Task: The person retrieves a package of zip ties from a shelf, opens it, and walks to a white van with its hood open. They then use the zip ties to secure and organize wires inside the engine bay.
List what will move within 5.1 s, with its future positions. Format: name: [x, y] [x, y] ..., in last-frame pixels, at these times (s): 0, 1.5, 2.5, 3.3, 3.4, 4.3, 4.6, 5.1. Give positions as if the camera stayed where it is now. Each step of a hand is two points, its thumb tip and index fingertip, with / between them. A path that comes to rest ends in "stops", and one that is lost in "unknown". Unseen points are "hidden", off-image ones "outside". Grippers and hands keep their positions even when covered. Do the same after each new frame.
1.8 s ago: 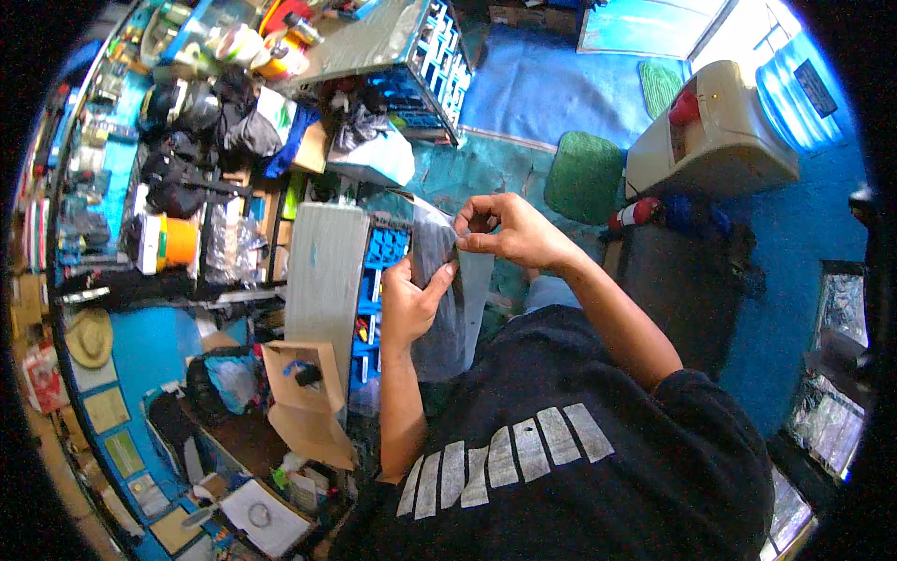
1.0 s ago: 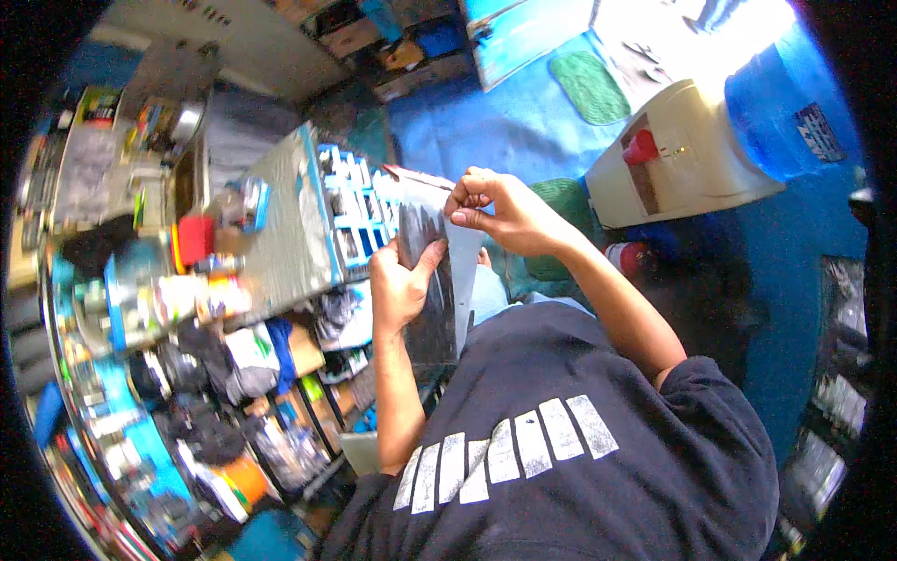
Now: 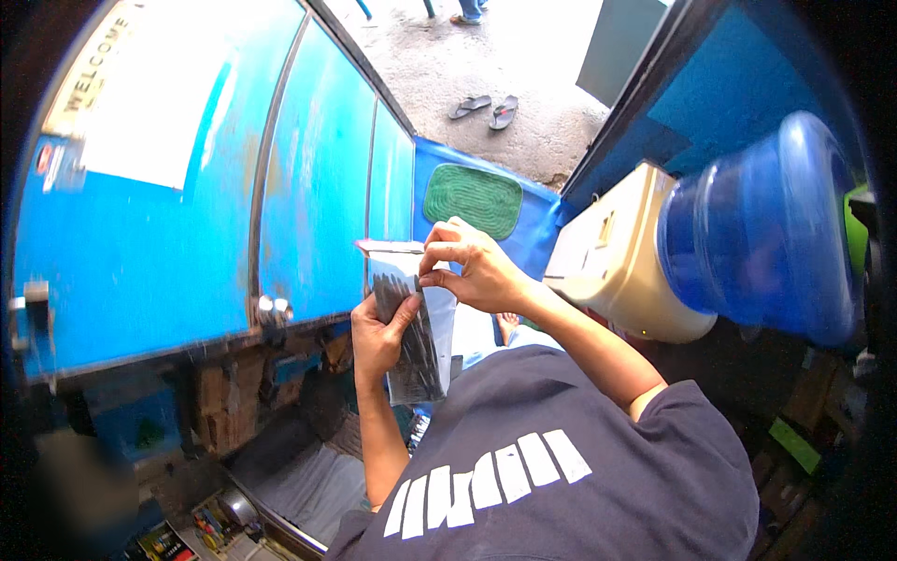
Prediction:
clear plastic package of zip ties: [413, 325] outside outside outside outside outside outside outside
left hand: [418, 296]/[414, 293] outside outside outside outside outside outside outside
right hand: [427, 283]/[430, 273] outside outside outside outside outside outside outside

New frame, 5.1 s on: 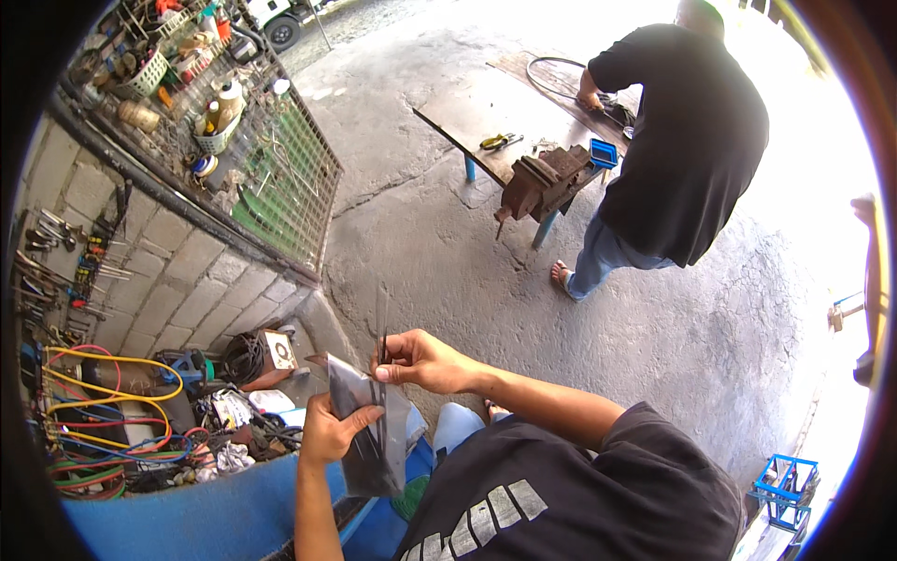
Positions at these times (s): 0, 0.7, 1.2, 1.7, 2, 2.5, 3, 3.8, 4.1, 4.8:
clear plastic package of zip ties: [370, 429] [341, 265] [348, 154] [364, 103] [384, 84] [448, 88] [496, 107] [496, 107] hidden hidden
bunch of black zip ties: [383, 367] [376, 155] [403, 52] [396, 56] [430, 50] [542, 107] [514, 166] [443, 104] [449, 101] [380, 55]
yellow and black cutting pliers: [500, 142] [500, 142] [500, 142] [500, 142] [500, 142] [500, 142] [511, 155] [433, 93] [440, 96] [372, 51]
left hand: [380, 409]/[375, 400] [348, 242]/[343, 244] [353, 140]/[349, 145] [368, 94]/[365, 96] [393, 78]/[393, 80] [465, 75]/[465, 80] [448, 104]/[446, 110] [372, 76]/[373, 81] [356, 79]/[357, 82] [328, 125]/[331, 128]
right hand: [377, 374]/[374, 374] [362, 159]/[359, 170] [398, 48]/[390, 54] [389, 59]/[394, 66] [423, 45]/[419, 52] [535, 99]/[537, 113] [499, 165]/[514, 178] [445, 99]/[438, 104] [443, 105]/[441, 109] [373, 57]/[380, 59]

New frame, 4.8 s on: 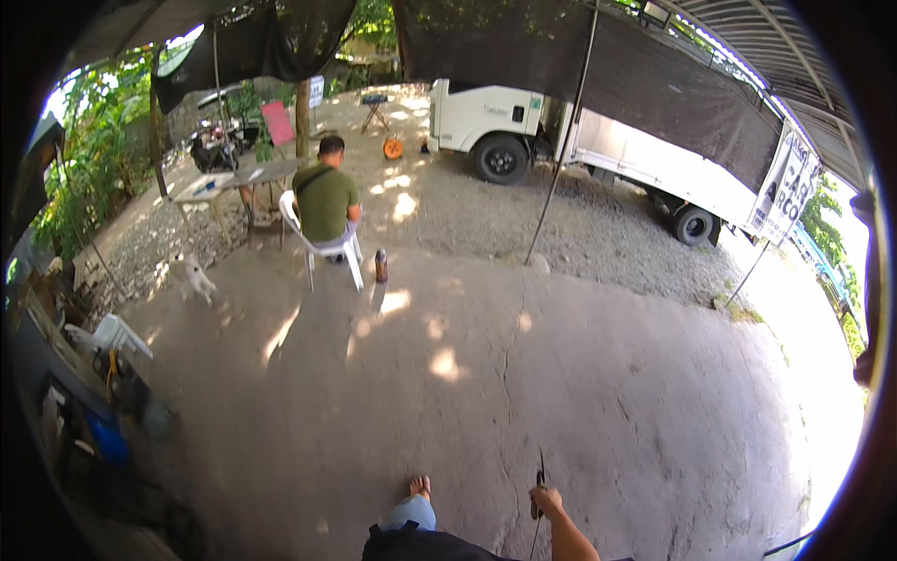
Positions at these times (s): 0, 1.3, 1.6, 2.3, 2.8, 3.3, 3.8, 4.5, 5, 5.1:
bunch of black zip ties: [540, 502] [497, 275] [513, 284] [477, 183] [452, 185] [382, 140] [359, 124] [360, 112] [386, 99] [390, 99]
yellow and black cutting pliers: [537, 495] [494, 268] [487, 235] [474, 177] [448, 180] [377, 135] [358, 120] [356, 111] [375, 99] [380, 98]
left hand: [345, 555]/[345, 558] [404, 168]/[403, 174] [415, 84]/[412, 93] unknown
right hand: [529, 496]/[534, 505] [490, 274]/[497, 281] [502, 291]/[506, 297] [472, 182]/[476, 186] [446, 186]/[450, 188] [376, 138]/[379, 141] [358, 123]/[359, 126] [360, 110]/[361, 114] [389, 97]/[386, 98] [394, 98]/[391, 98]

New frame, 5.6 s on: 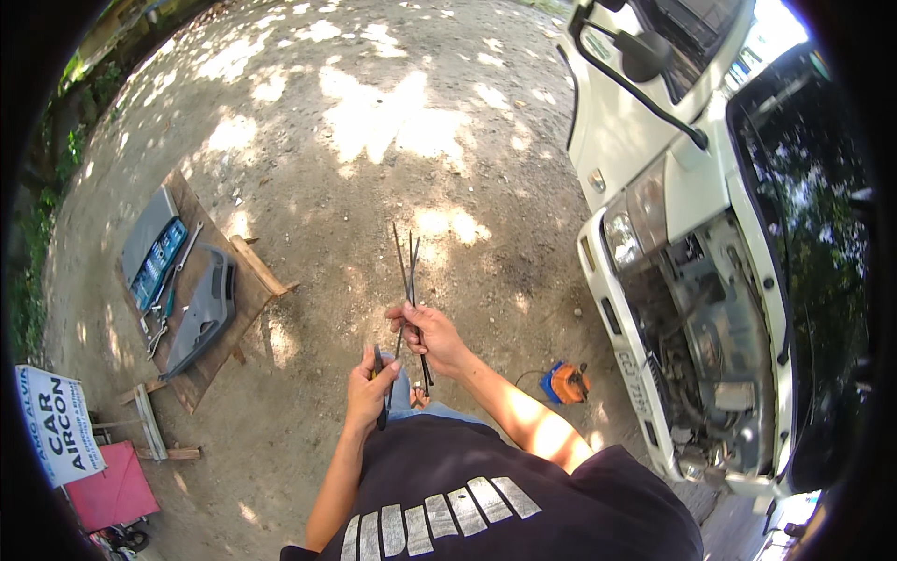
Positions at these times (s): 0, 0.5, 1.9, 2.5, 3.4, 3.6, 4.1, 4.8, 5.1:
bunch of black zip ties: [411, 309] [418, 125] [492, 0] [550, 7] [625, 64] [640, 75] [662, 109] [665, 217] [672, 259]
yellow and black cutting pliers: [380, 384] [372, 168] [456, 5] [519, 4] [606, 52] [622, 65] [651, 104] [686, 221] [698, 252]
left hand: [398, 363]/[397, 365] [393, 152]/[389, 163] [467, 4]/[464, 8] [527, 5]/[524, 6] [607, 50]/[605, 51] [623, 62]/[620, 62] [651, 99]/[649, 100] [683, 217]/[692, 227] [695, 265]/[702, 271]
right hand: [410, 302]/[391, 313] [415, 122]/[403, 127] [495, 1]/outside [552, 7]/[547, 5] [621, 61]/[621, 64] [637, 74]/[636, 77] [661, 111]/[659, 114] [660, 218]/[656, 217] [668, 267]/[663, 266]

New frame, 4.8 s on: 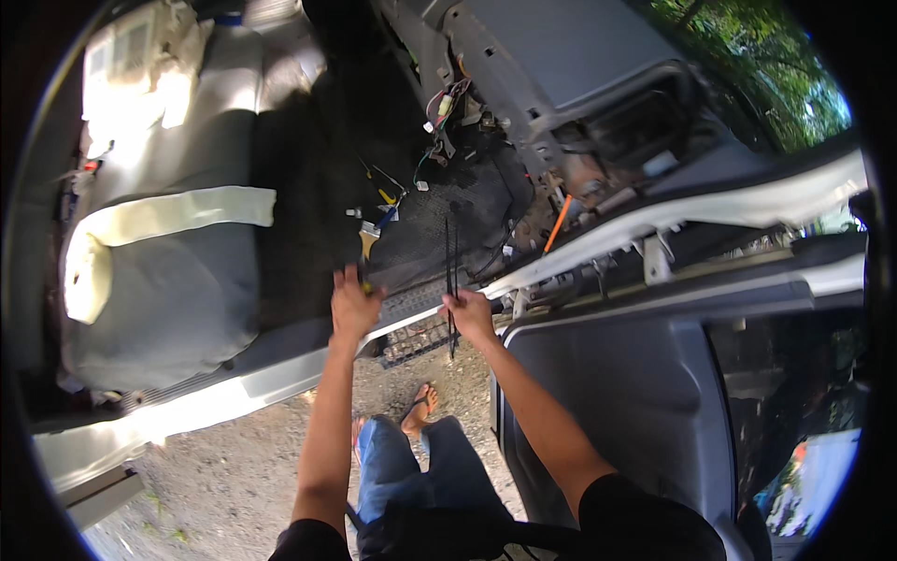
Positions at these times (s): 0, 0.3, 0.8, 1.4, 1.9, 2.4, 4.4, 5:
bunch of black zip ties: [451, 288] [437, 223] [439, 242] stops
yellow and black cutting pliers: [364, 285] [330, 229] [344, 220] stops
single black zip tie: hidden hidden hidden [511, 201] [545, 147] [559, 112] [566, 103] [567, 120]
left hand: [380, 291]/[355, 267] [373, 202]/[355, 188] [532, 137]/[520, 134] [520, 106]/[520, 99] [521, 100]/[523, 98] [519, 99]/[521, 95] [521, 103]/[526, 102] [521, 96]/[529, 98]
right hand: [442, 296]/[443, 302] [433, 221]/[433, 228] [444, 212]/[447, 219] [498, 213]/[507, 207] [539, 156]/[552, 147] [571, 121]/[571, 111] [573, 106]/[573, 95] [584, 108]/[584, 100]

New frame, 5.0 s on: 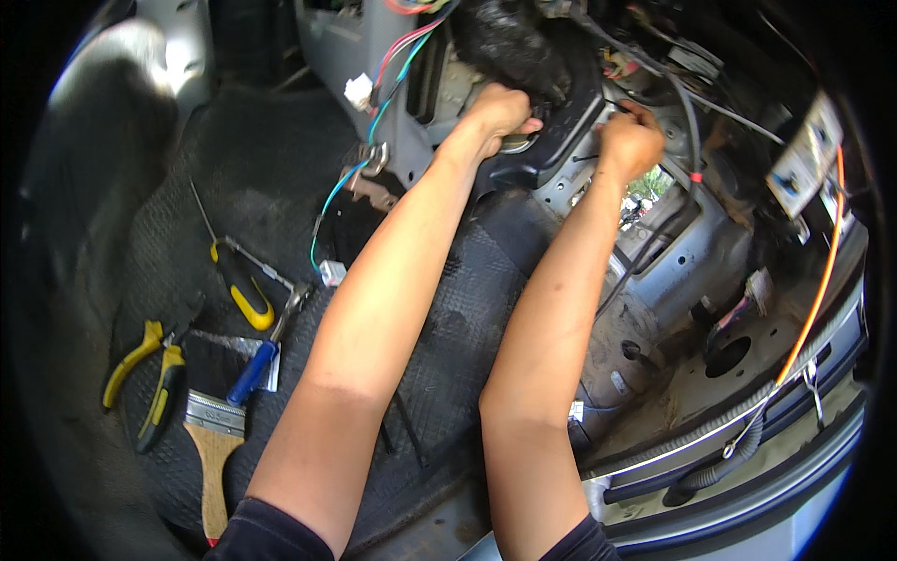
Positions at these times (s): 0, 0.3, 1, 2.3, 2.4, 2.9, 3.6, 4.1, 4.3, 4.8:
single black zip tie: [596, 144] [611, 123] [599, 111] [578, 149] [578, 151] [591, 94] [600, 99] [592, 120] [575, 119] [564, 124]
left hand: [521, 107]/[533, 111] [527, 105]/[532, 107] [532, 112]/[537, 120] [542, 115]/[529, 123] [537, 116]/[533, 121] [520, 115]/[527, 115] [513, 105]/[516, 107] [530, 112]/[505, 116] [539, 110]/[535, 121] [549, 102]/[553, 115]
right hand: [626, 117]/[621, 107] [627, 115]/[623, 103] [611, 113]/[609, 101] [618, 123]/[617, 108] [618, 120]/[616, 105] [610, 105]/[604, 93] [603, 99]/[603, 94] [600, 121]/[599, 119] [594, 123]/[585, 115] [588, 122]/[585, 118]

